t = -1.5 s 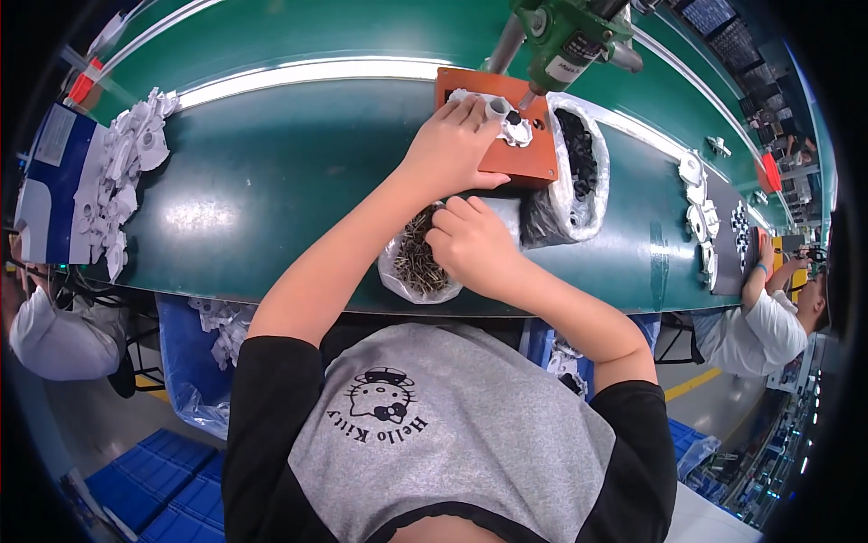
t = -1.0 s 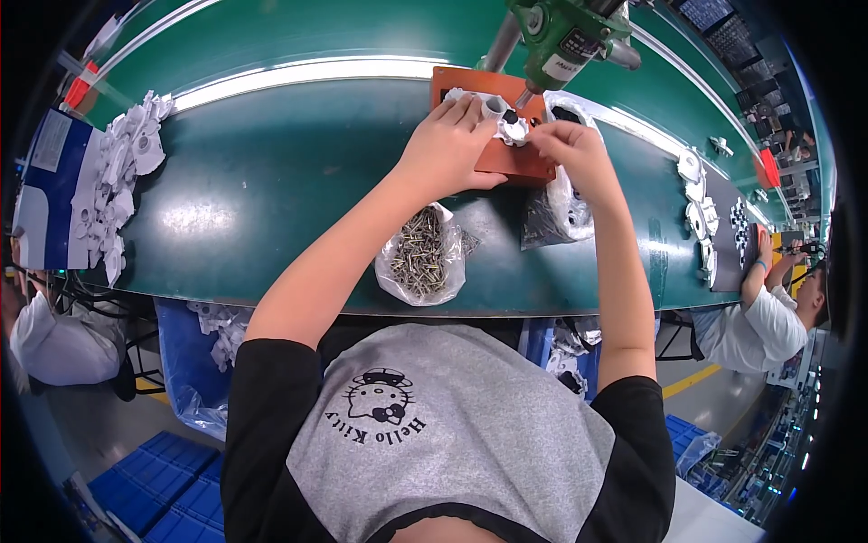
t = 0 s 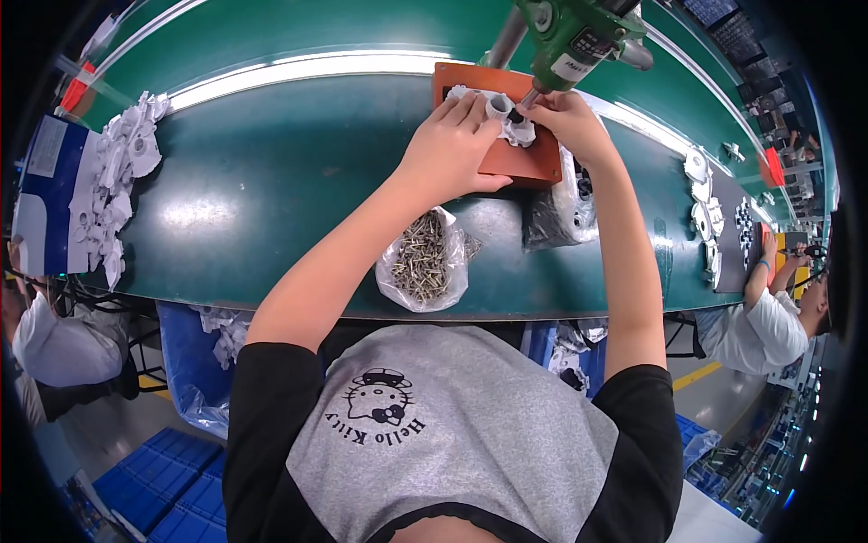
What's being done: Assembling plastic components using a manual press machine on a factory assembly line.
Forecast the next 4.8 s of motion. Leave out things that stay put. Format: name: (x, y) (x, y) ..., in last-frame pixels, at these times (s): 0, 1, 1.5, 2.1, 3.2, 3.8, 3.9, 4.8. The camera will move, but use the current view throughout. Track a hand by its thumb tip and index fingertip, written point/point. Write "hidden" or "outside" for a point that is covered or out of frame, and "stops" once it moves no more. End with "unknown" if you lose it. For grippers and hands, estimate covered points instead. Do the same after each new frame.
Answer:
white plastic housing assembly: (498, 115) (498, 115) (498, 115) (471, 116) (358, 12) stops
metal press lever with red knob: hidden outside (644, 119) (679, 17) (650, 10) stops
white plastic base with pegs: hidden hidden hidden hidden (689, 223) (689, 244) (691, 250) (532, 199)
left hand: (499, 175)/(492, 125) (479, 172)/(477, 125) (472, 182)/(468, 133) (485, 150)/(476, 107) (295, 71)/(265, 50) (123, 251)/(108, 240) (112, 254)/(102, 242) (384, 208)/(389, 189)
right hand: (523, 107)/(523, 108) outside (591, 180)/(595, 182) outside (673, 227)/(686, 224) (674, 235)/(700, 237) (672, 237)/(694, 241) (565, 209)/(510, 160)

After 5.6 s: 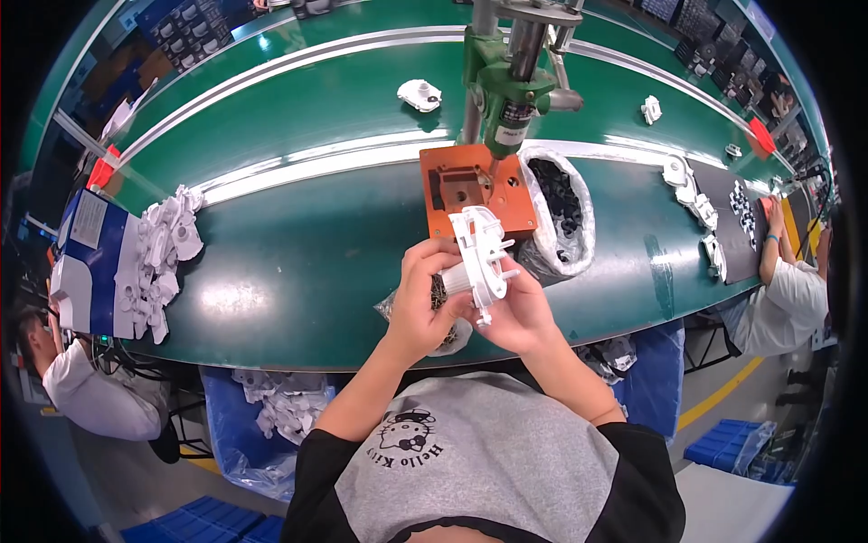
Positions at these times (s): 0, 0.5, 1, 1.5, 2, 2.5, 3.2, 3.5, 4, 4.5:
white plastic cover with tube: (464, 269) (459, 272) (495, 274) (527, 272) (480, 176) (477, 182) (469, 184) stops
white plastic base with pegs: (487, 252) (480, 262) (505, 275) (521, 290) hidden hidden hidden hidden hidden hidden
small black plastic cap: hidden hidden hidden hidden (564, 256) (573, 216) (491, 181) (486, 183) (483, 186) (472, 185)
left hand: (471, 291)/(454, 258) (467, 300)/(450, 263) (483, 341)/(474, 247) (495, 299)/(503, 256) (468, 193)/(464, 180) (469, 209)/(468, 193) (483, 235)/(474, 190) stops
right hand: (508, 253)/(475, 240) (499, 260)/(474, 252) (494, 269)/(463, 254) (494, 279)/(466, 287) (558, 260)/(559, 248) (564, 219)/(567, 213) (494, 179)/(497, 170) (492, 194)/(489, 179) (490, 203)/(491, 192) (452, 318)/(446, 311)

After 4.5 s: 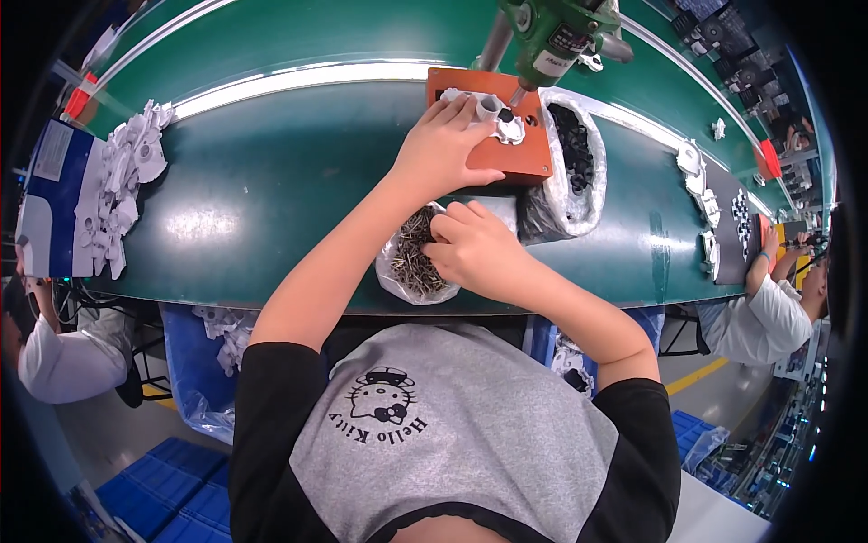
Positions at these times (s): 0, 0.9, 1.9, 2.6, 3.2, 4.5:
metal press lever with red knob: hidden hidden hidden (628, 134) (627, 12) (627, 12)
white plastic cover with tube: (488, 114) (488, 114) (488, 114) (488, 114) (462, 119) (405, 41)
small black plastic cap: (506, 115) (506, 115) (506, 115) (506, 115) (531, 110) hidden
right hand: (443, 262)/(437, 254) (520, 111)/(522, 109) (529, 89)/(525, 84) (636, 245)/(646, 238) outside (690, 214)/(705, 203)

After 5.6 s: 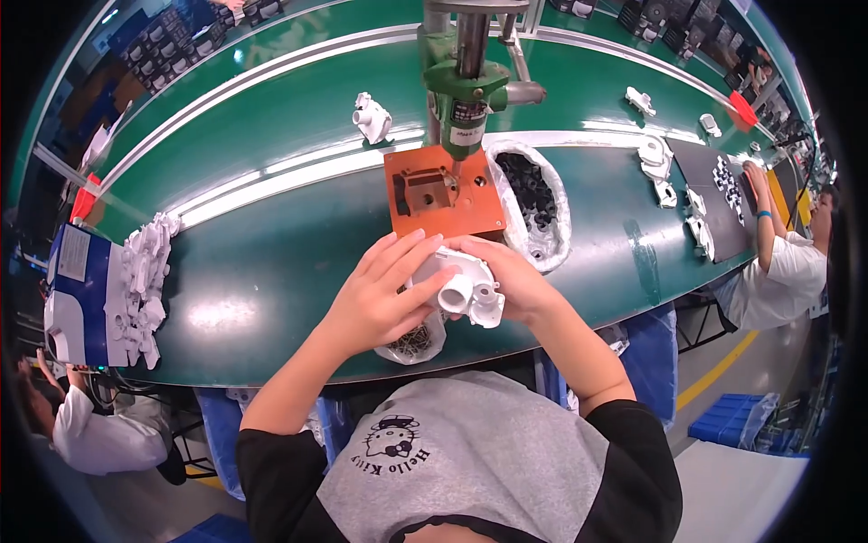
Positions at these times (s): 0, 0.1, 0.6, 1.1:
white plastic cover with tube: (458, 285) (459, 287) (457, 298) (446, 198)
white plastic base with pegs: (477, 269) (478, 271) (462, 324) hidden
left hand: (424, 308)/(454, 270) (422, 310)/(454, 272) (422, 324)/(439, 287) (421, 216)/(424, 206)
right hand: (464, 236)/(433, 249) (464, 238)/(433, 250) (457, 259)/(437, 269) (541, 202)/(546, 196)

